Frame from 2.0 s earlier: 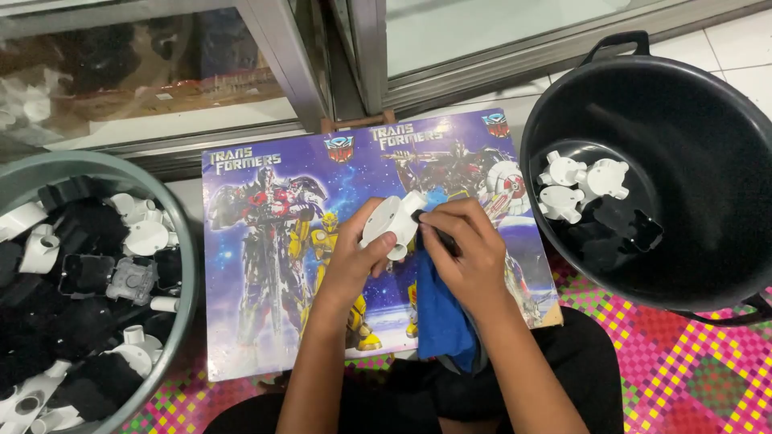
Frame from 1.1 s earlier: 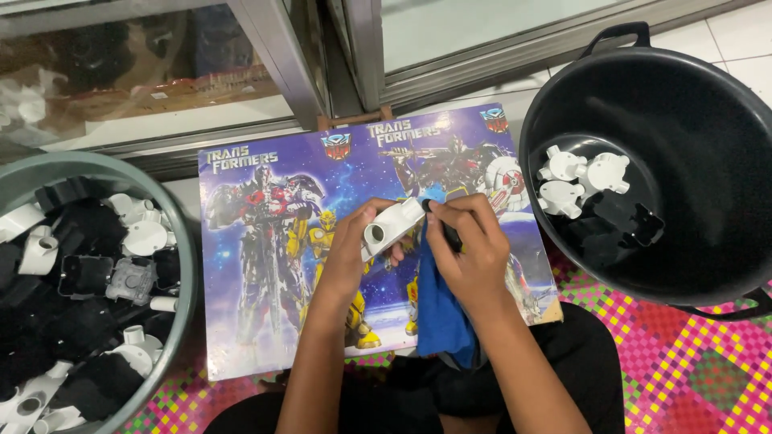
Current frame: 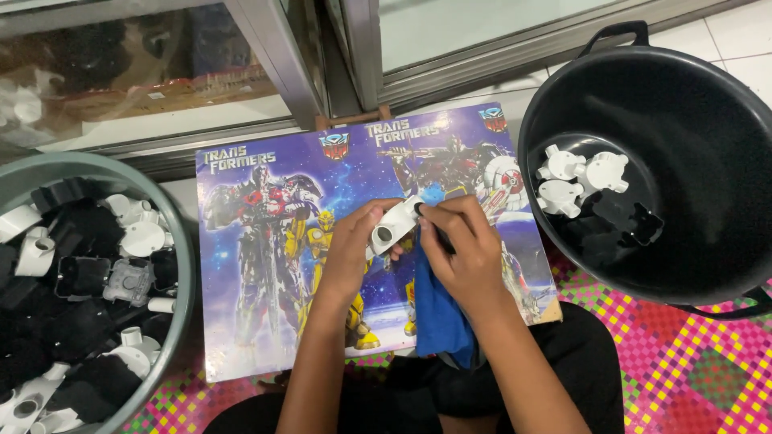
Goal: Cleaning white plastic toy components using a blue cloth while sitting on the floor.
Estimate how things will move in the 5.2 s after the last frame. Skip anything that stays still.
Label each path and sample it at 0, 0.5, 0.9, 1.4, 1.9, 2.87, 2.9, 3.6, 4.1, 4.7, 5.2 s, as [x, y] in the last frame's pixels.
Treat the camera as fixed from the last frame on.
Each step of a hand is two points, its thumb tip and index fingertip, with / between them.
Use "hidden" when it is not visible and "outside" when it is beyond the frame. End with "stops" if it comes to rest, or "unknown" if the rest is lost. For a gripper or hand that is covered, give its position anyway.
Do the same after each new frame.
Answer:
white round plastic junction box: [394, 225] [384, 222] [374, 205] [366, 208] [376, 205] [378, 206] [379, 203] [385, 221] stops
left hand: [375, 207]/[403, 205] [394, 227]/[381, 174] [390, 219]/[361, 181] [379, 221]/[348, 189] [375, 228]/[338, 151] [364, 214]/[348, 165] [365, 214]/[347, 162] [372, 219]/[367, 178] [379, 216]/[374, 178] stops
right hand: [426, 214]/[421, 206] [435, 214]/[424, 209] [418, 219]/[439, 219] [400, 238]/[428, 244] [413, 221]/[438, 245] [411, 233]/[436, 238] [412, 233]/[436, 236] [420, 218]/[431, 213] [421, 216]/[424, 208] [421, 218]/[421, 215] [421, 213]/[415, 212]

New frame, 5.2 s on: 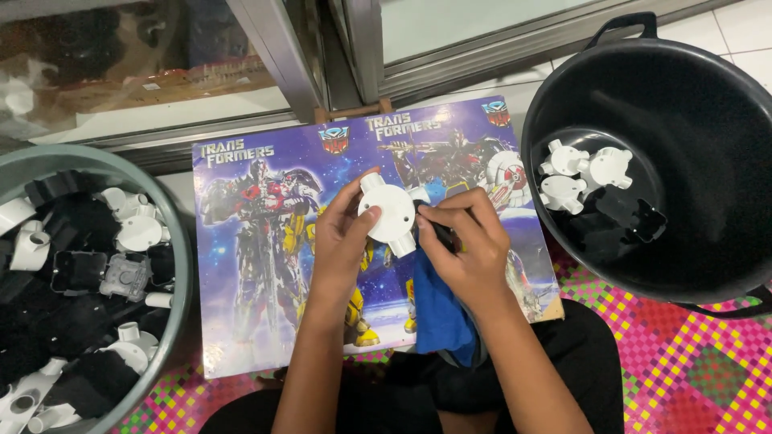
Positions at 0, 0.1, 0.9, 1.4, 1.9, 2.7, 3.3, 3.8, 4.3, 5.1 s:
white round plastic junction box: [388, 213] [388, 214] [399, 218] [401, 193] [414, 194] [381, 223] stops
blue cloth with dark grey edging: [445, 300] [444, 300] [449, 314] [446, 303] [448, 287] [449, 328] [445, 322] [446, 324] stops
left hand: [380, 208]/[377, 172] [382, 208]/[377, 171] [406, 221]/[384, 170] [413, 199]/[395, 169] [429, 206]/[409, 169] [404, 231]/[379, 202] [407, 238]/[393, 204] [408, 240]/[396, 205] [405, 243]/[397, 207] [404, 238]/[391, 205]
right hand: [424, 209]/[418, 208] [427, 206]/[423, 204] [432, 213]/[422, 207] [430, 201]/[434, 192] [446, 194]/[446, 183] [420, 226]/[414, 223] [416, 223]/[410, 223] [418, 228]/[410, 228] [418, 228]/[408, 230] [425, 228]/[414, 235]

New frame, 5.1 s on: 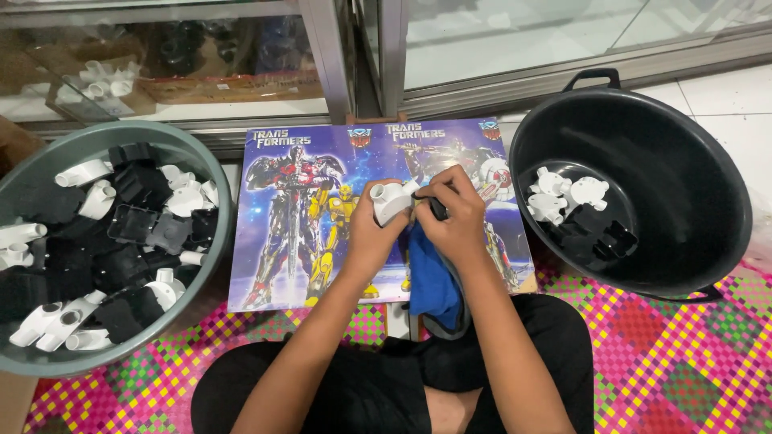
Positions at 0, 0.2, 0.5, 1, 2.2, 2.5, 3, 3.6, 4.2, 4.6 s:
white round plastic junction box: [391, 201] [390, 201] [393, 203] [393, 203] [401, 215] [385, 208] [389, 216] [390, 218] [389, 218] [386, 214]
left hand: [407, 212]/[399, 186] [406, 213]/[399, 184] [407, 216]/[404, 188] [407, 215]/[406, 185] [405, 226]/[411, 196] [386, 217]/[395, 192] [388, 225]/[397, 207] [387, 224]/[395, 211] [389, 224]/[394, 214] [390, 218]/[390, 208]
right hand: [425, 196]/[416, 198] [423, 195]/[413, 194] [421, 196]/[411, 193] [417, 196]/[410, 192] [428, 191]/[411, 192] [406, 206]/[396, 203] [406, 206]/[400, 201] [410, 203]/[404, 199] [410, 201]/[406, 197] [406, 207]/[402, 205]

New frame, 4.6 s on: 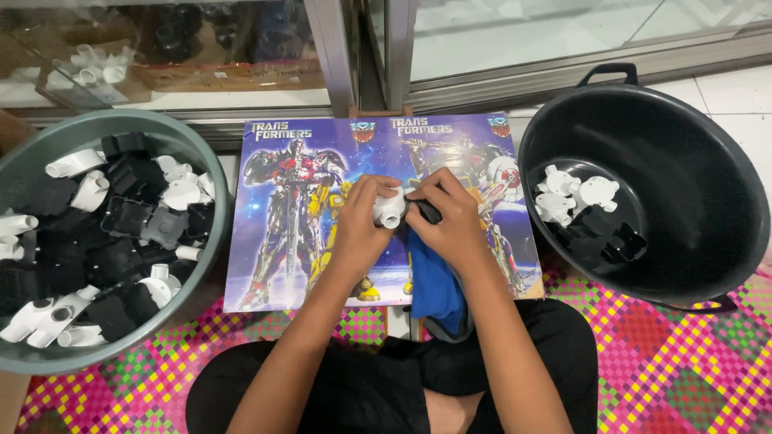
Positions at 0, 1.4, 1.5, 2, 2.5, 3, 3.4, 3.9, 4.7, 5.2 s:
white round plastic junction box: [390, 209] [393, 208] [392, 205] [395, 207] [391, 202] [390, 197] [385, 197] stops
left hand: [394, 213]/[395, 203] [394, 212]/[394, 202] [393, 207]/[390, 198] [398, 211]/[396, 202] [401, 204]/[389, 194] [408, 209]/[388, 187] [389, 189]/[375, 158] [385, 188]/[379, 161] [399, 202]/[377, 160] [398, 199]/[378, 157]
right hand: [411, 202]/[407, 200] [415, 194]/[408, 192] [414, 197]/[409, 198] [422, 190]/[412, 187] [422, 194]/[419, 194] [424, 192]/[421, 190] [425, 186]/[422, 185] [421, 192]/[416, 192] [412, 193]/[406, 195] [415, 191]/[412, 190]

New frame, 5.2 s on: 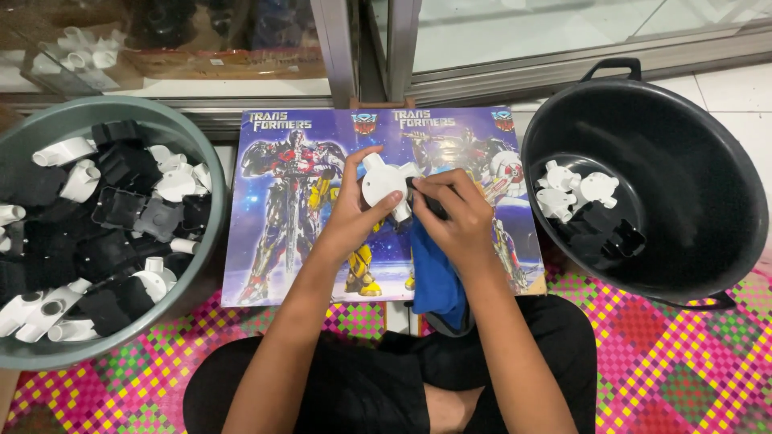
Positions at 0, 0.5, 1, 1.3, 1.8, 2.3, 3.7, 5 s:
left hand: [399, 193]/[379, 148] [406, 195]/[383, 152] [402, 195]/[384, 149] [406, 197]/[386, 149] [396, 189]/[381, 147] [410, 213]/[373, 143] [395, 188]/[400, 157] [408, 203]/[410, 166]

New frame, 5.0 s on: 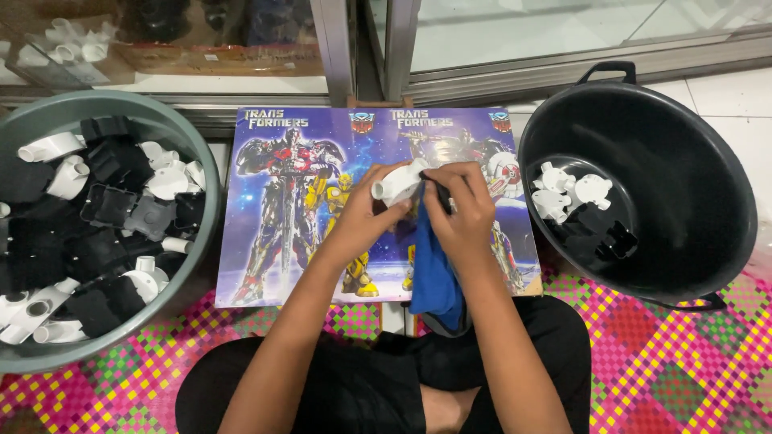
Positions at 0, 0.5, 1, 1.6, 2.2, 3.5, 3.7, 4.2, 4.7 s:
white round plastic junction box: [398, 183] [387, 174] [381, 169] [377, 166] [384, 166] [391, 159] [392, 160] [388, 162] [395, 155]
left hand: [408, 202]/[410, 165] [389, 184]/[389, 167] [375, 167]/[385, 176] [372, 161]/[380, 166] [378, 161]/[379, 146] [389, 175]/[375, 133] [392, 179]/[374, 133] [363, 176]/[370, 138] [367, 173]/[371, 145]
right hand: [430, 176]/[424, 173] [437, 174]/[436, 172] [432, 182]/[433, 175] [422, 186]/[412, 177] [413, 195]/[406, 180] [421, 194]/[416, 182] [420, 199]/[416, 182] [424, 192]/[414, 183] [427, 187]/[421, 178]

